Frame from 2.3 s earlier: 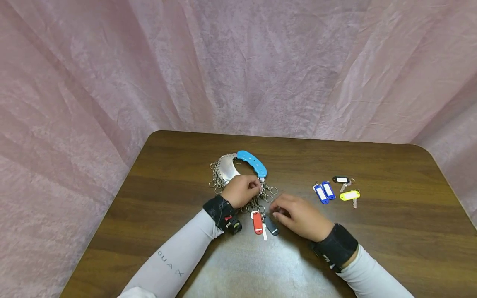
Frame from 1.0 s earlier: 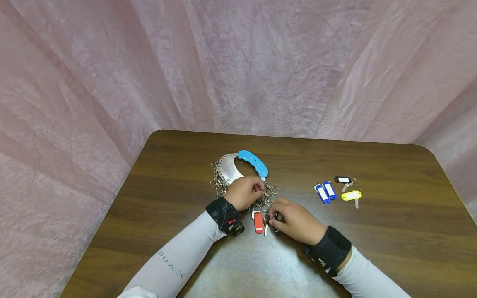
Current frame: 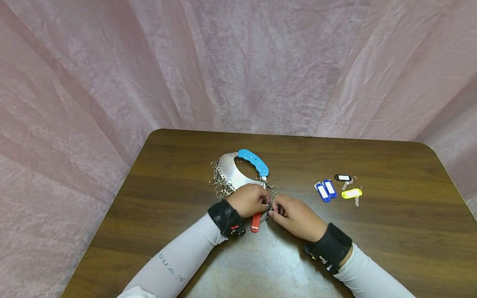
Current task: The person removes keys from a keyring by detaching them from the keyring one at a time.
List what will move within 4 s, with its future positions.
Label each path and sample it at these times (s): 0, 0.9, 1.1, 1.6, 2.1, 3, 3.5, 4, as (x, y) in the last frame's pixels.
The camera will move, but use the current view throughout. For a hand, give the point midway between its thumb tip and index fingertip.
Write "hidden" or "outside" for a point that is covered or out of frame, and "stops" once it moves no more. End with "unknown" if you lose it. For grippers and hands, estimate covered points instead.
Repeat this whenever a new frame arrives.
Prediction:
key with plain black tag: (276, 211) (282, 203) stops
left hand: (264, 206) (267, 200) (267, 201) (267, 196) stops
right hand: (270, 213) (271, 200) stops

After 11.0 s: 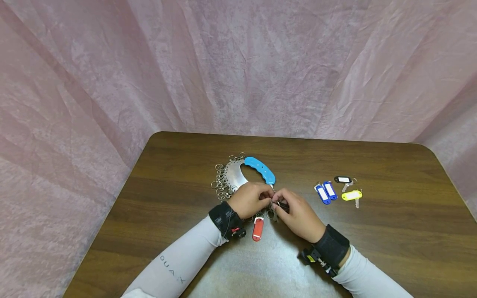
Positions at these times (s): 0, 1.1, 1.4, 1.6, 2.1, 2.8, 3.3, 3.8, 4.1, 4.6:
key with plain black tag: (281, 206) (281, 206) (281, 206) (281, 206) (281, 206) (281, 205) (282, 204) (283, 202) (285, 199) (296, 194)
right hand: (271, 204) (272, 200) (272, 200) (272, 201) (272, 203) (272, 200) (273, 200) (275, 198) (277, 196) (287, 189)

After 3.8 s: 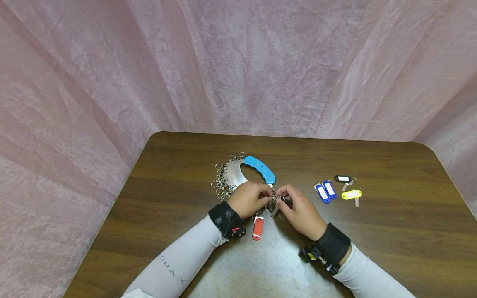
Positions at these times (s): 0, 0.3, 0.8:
key with plain black tag: (282, 201) (285, 199) (296, 193)
right hand: (274, 197) (277, 195) (287, 188)

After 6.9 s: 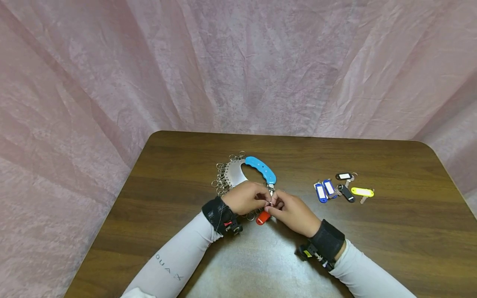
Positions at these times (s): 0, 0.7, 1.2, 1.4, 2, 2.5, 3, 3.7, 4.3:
key with red tag: (264, 217) (281, 204) (285, 204) (286, 205) (286, 201) stops
left hand: (265, 203) (264, 201) (264, 200) (263, 202) (264, 202) (265, 198) stops
right hand: (266, 207) (271, 203) (275, 205) (276, 206) (272, 201) (269, 202) (270, 200) (271, 198) (271, 197)

